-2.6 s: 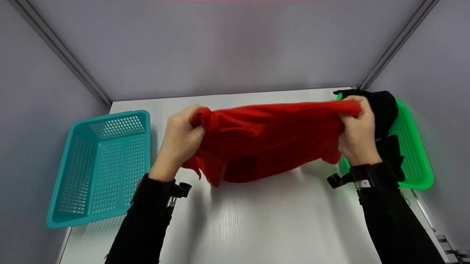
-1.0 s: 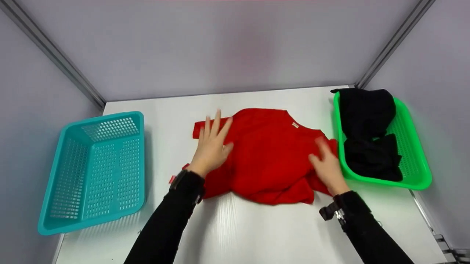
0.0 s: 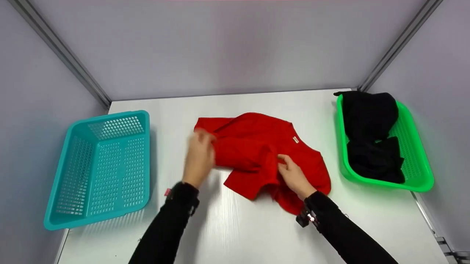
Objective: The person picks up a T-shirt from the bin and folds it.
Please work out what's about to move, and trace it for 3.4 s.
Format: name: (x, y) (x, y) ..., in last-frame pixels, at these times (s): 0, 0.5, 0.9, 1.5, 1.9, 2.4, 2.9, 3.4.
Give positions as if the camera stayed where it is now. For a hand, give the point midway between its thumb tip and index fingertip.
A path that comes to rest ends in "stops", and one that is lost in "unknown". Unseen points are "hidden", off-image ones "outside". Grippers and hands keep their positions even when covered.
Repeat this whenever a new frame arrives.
red T-shirt: (264, 154) (264, 157) (260, 163) (259, 166) (261, 166) (260, 165) (254, 167) (243, 167)
left hand: (210, 144) (218, 188) unknown
right hand: (275, 162) (286, 174) (291, 171) (288, 169) (288, 170) (287, 170) (297, 168) (272, 181)

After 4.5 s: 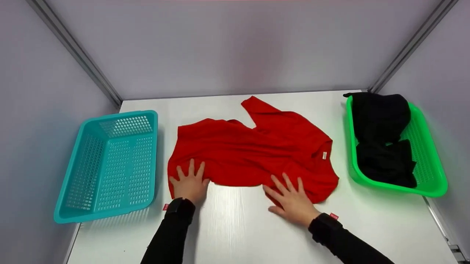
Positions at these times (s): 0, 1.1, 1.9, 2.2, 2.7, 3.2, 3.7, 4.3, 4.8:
red T-shirt: (256, 154) (261, 140) (265, 148) (263, 156) (261, 160) (259, 160) (259, 162) (261, 169) (259, 168)
left hand: (204, 172) (175, 151) (178, 163) (184, 161) (185, 164) (181, 161) (204, 179) (191, 166) (183, 152)
right hand: (269, 191) (325, 161) (360, 143) (342, 144) (317, 138) (302, 140) (303, 174) (301, 173) (301, 159)

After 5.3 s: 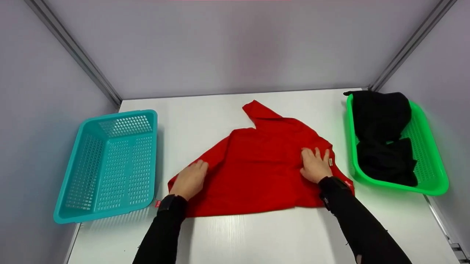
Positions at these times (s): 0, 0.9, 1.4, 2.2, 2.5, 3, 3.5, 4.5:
red T-shirt: (263, 170) (260, 178) (260, 177) (261, 178) (262, 179) (261, 179) (262, 176) (262, 168)
left hand: (202, 172) (205, 179) (205, 179) (205, 177) (205, 177) (205, 177) (189, 155) (174, 141)
right hand: (302, 163) (295, 159) (290, 147) (304, 155) (310, 156) (285, 155) (304, 123) (321, 113)

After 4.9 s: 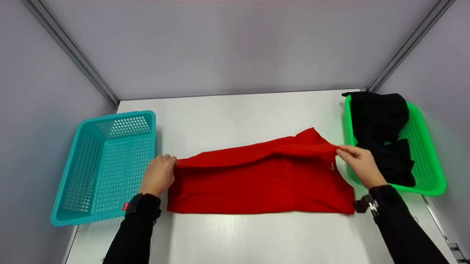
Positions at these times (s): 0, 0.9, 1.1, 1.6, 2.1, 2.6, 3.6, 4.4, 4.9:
red T-shirt: (261, 178) (261, 182) (261, 182) (261, 183) (261, 182) (261, 182) (262, 182) (255, 173) (249, 174)
left hand: (173, 166) (189, 178) (205, 178) stops
right hand: (336, 149) (319, 179) (306, 169) (307, 170) (308, 169) (301, 178) (297, 188) (274, 166) (253, 169)

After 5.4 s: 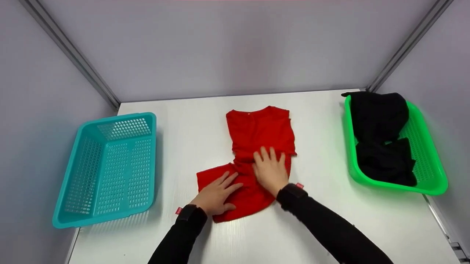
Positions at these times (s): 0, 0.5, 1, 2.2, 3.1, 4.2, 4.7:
red T-shirt: (253, 163) (256, 159) (255, 144) (255, 142) (259, 146) stops
left hand: (237, 196) (234, 192) (230, 178) (238, 184) (252, 182) (235, 143) (232, 150)
right hand: (253, 160) (259, 169) (250, 158) (253, 187) (292, 180) (281, 141) (277, 149)

